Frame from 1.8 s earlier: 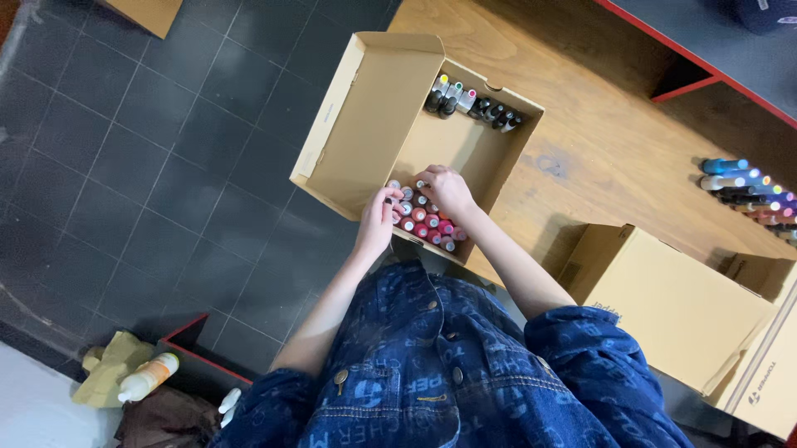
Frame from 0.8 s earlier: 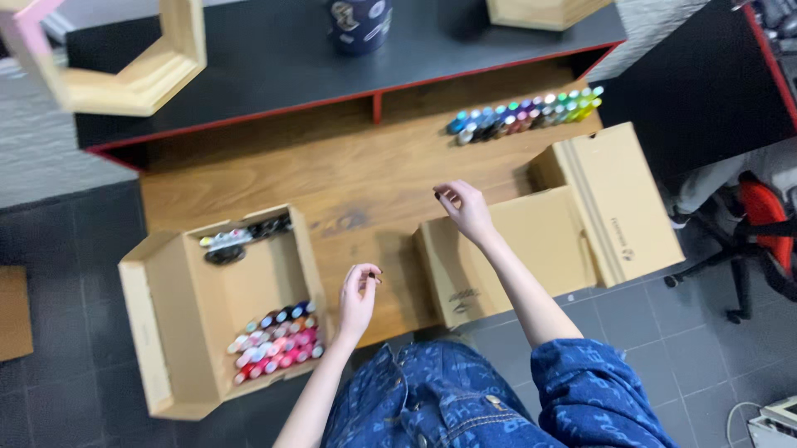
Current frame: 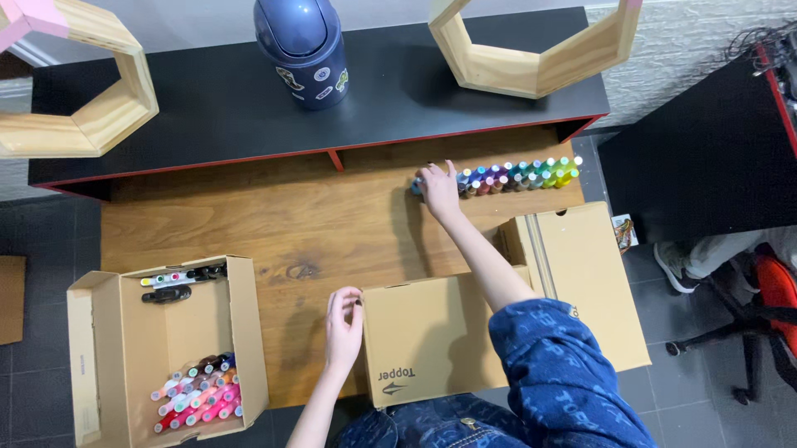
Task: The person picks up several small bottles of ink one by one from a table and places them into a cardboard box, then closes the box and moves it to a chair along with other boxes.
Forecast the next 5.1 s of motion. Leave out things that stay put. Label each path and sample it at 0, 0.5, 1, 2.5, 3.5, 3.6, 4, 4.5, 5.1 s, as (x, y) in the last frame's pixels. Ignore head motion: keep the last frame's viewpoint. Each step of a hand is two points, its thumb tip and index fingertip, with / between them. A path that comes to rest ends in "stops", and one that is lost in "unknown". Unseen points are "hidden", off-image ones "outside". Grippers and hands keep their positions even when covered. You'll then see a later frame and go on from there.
bright cyan-blue bottle: (417, 187) (382, 268) (366, 282) (372, 276) (381, 284) (381, 285) (382, 278) (389, 291) (373, 302)
cornflower blue bottle: (437, 178) (437, 178) (434, 175) (380, 264) (384, 266) (384, 266) (388, 263) (397, 274) (379, 284)
white bottle: (431, 194) (431, 194) (431, 194) (410, 232) (403, 276) (402, 276) (401, 271) (409, 287) (392, 295)
black bottle: (444, 191) (444, 191) (444, 191) (444, 191) (439, 191) (438, 193) (427, 251) (415, 271) (397, 277)
left hand: (355, 306)/(360, 297) (394, 267)/(388, 256) (388, 278)/(384, 271) (385, 263)/(383, 257) (401, 270)/(401, 263) (399, 269)/(401, 261) (398, 257)/(407, 255) (407, 274)/(414, 270) (389, 278)/(400, 274)
right hand: (420, 181)/(418, 177) (392, 252)/(387, 244) (434, 176)/(430, 169) (418, 214)/(412, 214) (442, 194)/(437, 184) (442, 195)/(437, 187) (425, 231)/(415, 226) (412, 233)/(404, 227) (441, 183)/(438, 177)

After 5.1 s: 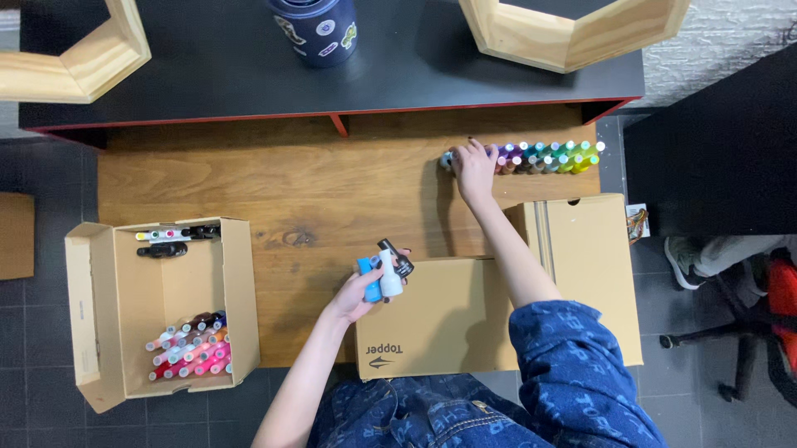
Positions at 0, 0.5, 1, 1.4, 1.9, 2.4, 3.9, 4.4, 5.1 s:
bright cyan-blue bottle: (370, 281) (319, 320) (200, 387) (123, 415) outside (81, 439) (92, 408) (103, 399) (113, 380)
cornflower blue bottle: (377, 265) (328, 301) hidden hidden hidden hidden (108, 382) (117, 375) (132, 357)
white bottle: (390, 276) (338, 311) (220, 372) (139, 392) (66, 438) (101, 417) (116, 389) (126, 383) (128, 345)
black bottle: (397, 259) (343, 297) (215, 358) (128, 382) (49, 430) (87, 406) (175, 305) (156, 317) (157, 319)
light sky-blue bottle: (447, 159) (395, 248) (256, 341) (163, 333) (150, 330) (167, 331) stops
left hand: (388, 260)/(400, 256) (331, 299)/(344, 295) (204, 363)/(220, 351) (121, 394)/(130, 380) (37, 435)/(56, 419) (79, 415)/(94, 403) (96, 386)/(111, 380) (105, 382)/(119, 377) (114, 367)/(132, 360)
right hand: (454, 159)/(451, 153) (404, 224)/(399, 225) (259, 325)/(259, 315) (170, 332)/(165, 318) (155, 333)/(143, 327) (150, 339)/(134, 328) (184, 309)/(175, 299) (159, 322)/(152, 313) (117, 334)/(114, 326)

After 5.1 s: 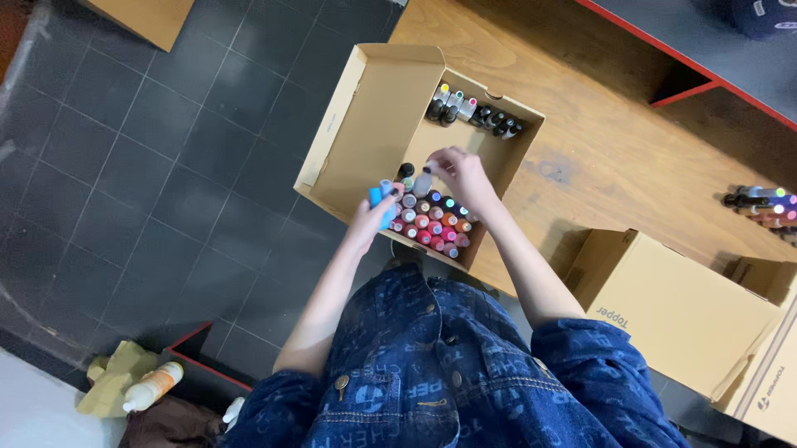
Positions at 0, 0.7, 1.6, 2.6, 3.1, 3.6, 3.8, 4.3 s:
bright cyan-blue bottle: (379, 204) (378, 213) (392, 210) (458, 183) (450, 190) stops
cornflower blue bottle: (389, 193) (387, 199) (435, 181) stops
left hand: (398, 194)/(393, 196) (406, 201)/(395, 195) (404, 215)/(403, 197) (413, 217)/(415, 204) (415, 219)/(414, 212) (468, 225)/(473, 216) (509, 237)/(512, 228) (594, 262)/(598, 251)
right hand: (428, 168)/(428, 160) (421, 178)/(426, 163) (439, 183)/(438, 173) (460, 186)/(459, 177) (452, 197)/(451, 185) (553, 202)/(546, 193) (626, 228)/(622, 217) (761, 234)/(765, 225)

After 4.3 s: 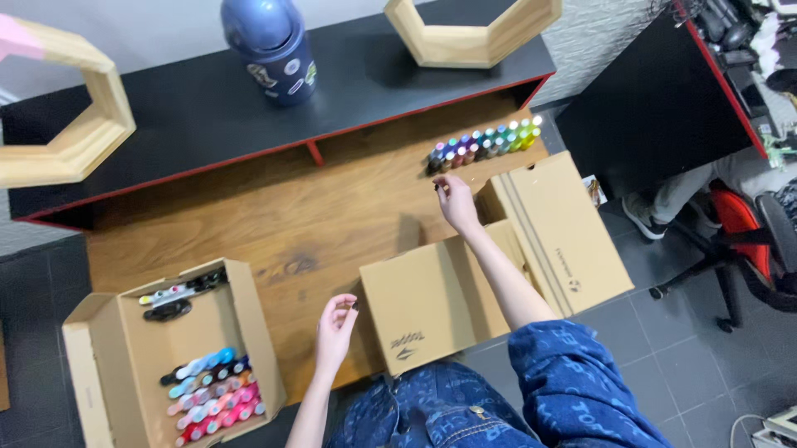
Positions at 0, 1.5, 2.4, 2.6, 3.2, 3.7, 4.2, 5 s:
dark brown-black bottle: (435, 164) (391, 249) (413, 255) (404, 265) (394, 261) (408, 256) (398, 265) (392, 264)
bronze bottle: (447, 162) (449, 151) (437, 231) (421, 240) (412, 237) (425, 232) (414, 240) hidden
pale blue bottle: (437, 151) (437, 151) (437, 151) (437, 151) (426, 170) (444, 229) (430, 243) (416, 236)
royal blue bottle: (450, 147) (450, 147) (450, 147) (450, 147) (450, 147) (450, 147) (450, 147) (434, 165)
left hand: (355, 310)/(353, 299) (407, 236)/(410, 231) (437, 234)/(433, 225) (426, 242)/(428, 231) (410, 230)/(416, 227) (438, 232)/(435, 225) (428, 241)/(425, 236) (409, 231)/(414, 225)
right hand: (439, 187)/(434, 181) (447, 157)/(442, 143) (429, 216)/(421, 211) (423, 167)/(420, 157) (434, 165)/(429, 159) (439, 209)/(429, 208) (424, 189)/(421, 181) (442, 159)/(434, 149)

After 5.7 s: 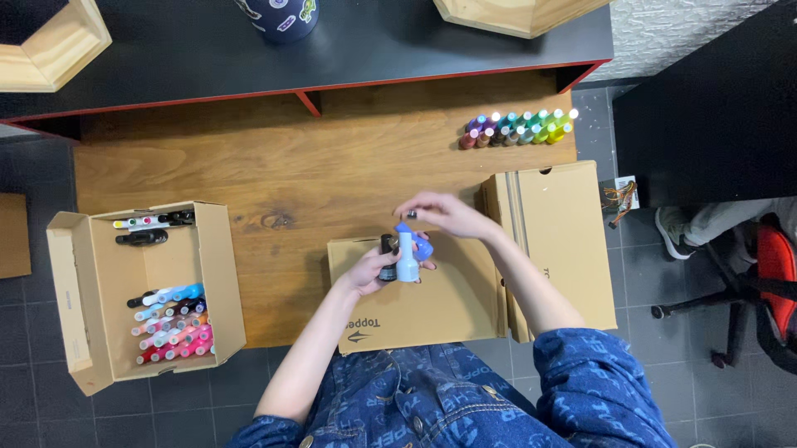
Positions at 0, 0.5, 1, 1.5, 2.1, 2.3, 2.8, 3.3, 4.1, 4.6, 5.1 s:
dark brown-black bottle: (387, 259) (353, 264) (309, 293) (235, 337) (71, 411) (68, 410) (61, 406) (122, 360) (87, 378) (76, 386) (105, 373)
bronze bottle: hidden hidden hidden hidden hidden hidden hidden hidden (141, 349) (137, 354) (168, 343)
pale blue bottle: (407, 259) (370, 261) (322, 284) (245, 326) (81, 396) (79, 394) (73, 386) (140, 353) (219, 287) (216, 291) hidden
royal blue bottle: (418, 244) (383, 248) (336, 269) (260, 309) (89, 376) (85, 377) (79, 374) (87, 365) (99, 352) (92, 359) (115, 345)
rose-red bottle: (468, 139) (465, 136) (422, 176) (297, 273) (154, 317) (190, 296) (207, 292) (211, 289) (218, 285) stops
left hand: (405, 249)/(420, 247) (364, 251)/(380, 249) (314, 272)/(330, 266) (236, 320)/(258, 310) (70, 392)/(79, 381) (68, 390)/(82, 380) (56, 382)/(73, 375) (135, 350)/(143, 337) (101, 363)/(108, 354) (89, 371)/(97, 359) (126, 373)/(129, 366)
right hand: (412, 215)/(396, 210) (468, 140)/(466, 128) (434, 160)/(432, 160) (302, 250)/(302, 247) (161, 316)/(162, 307) (193, 294)/(192, 290) (204, 295)/(209, 291) (102, 350)/(100, 341) (218, 286)/(215, 283) (212, 289)/(215, 288) (109, 353)/(96, 343)

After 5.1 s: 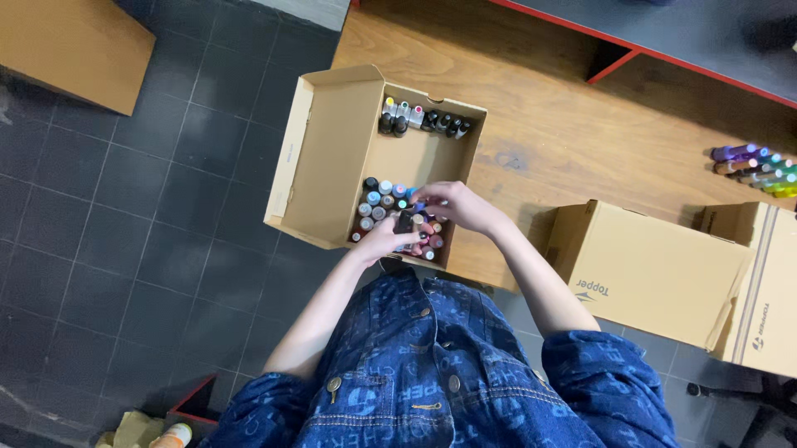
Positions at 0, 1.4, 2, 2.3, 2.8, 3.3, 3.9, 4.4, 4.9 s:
dark brown-black bottle: (403, 229) (390, 225) (386, 225) (383, 226) (404, 187) (425, 172) (427, 169) hidden hidden
bronze bottle: (420, 228) (403, 216) (440, 167) (437, 180) (446, 187) (446, 187) (446, 187) hidden hidden
royal blue bottle: (418, 207) hidden (444, 190) hidden hidden hidden hidden hidden hidden
left hand: (430, 236)/(425, 231) (411, 225)/(404, 219) (397, 211)/(396, 208) (384, 209)/(393, 206) (419, 193)/(417, 176) (428, 177)/(436, 167) (427, 168)/(429, 166) (494, 223)/(503, 220) (603, 250)/(612, 250)
right hand: (423, 211)/(413, 197) (410, 201)/(399, 188) (441, 171)/(444, 163) (437, 176)/(441, 174) (448, 184)/(451, 176) (483, 225)/(482, 220) (512, 220)/(511, 216) (586, 241)/(588, 232) (727, 254)/(732, 247)

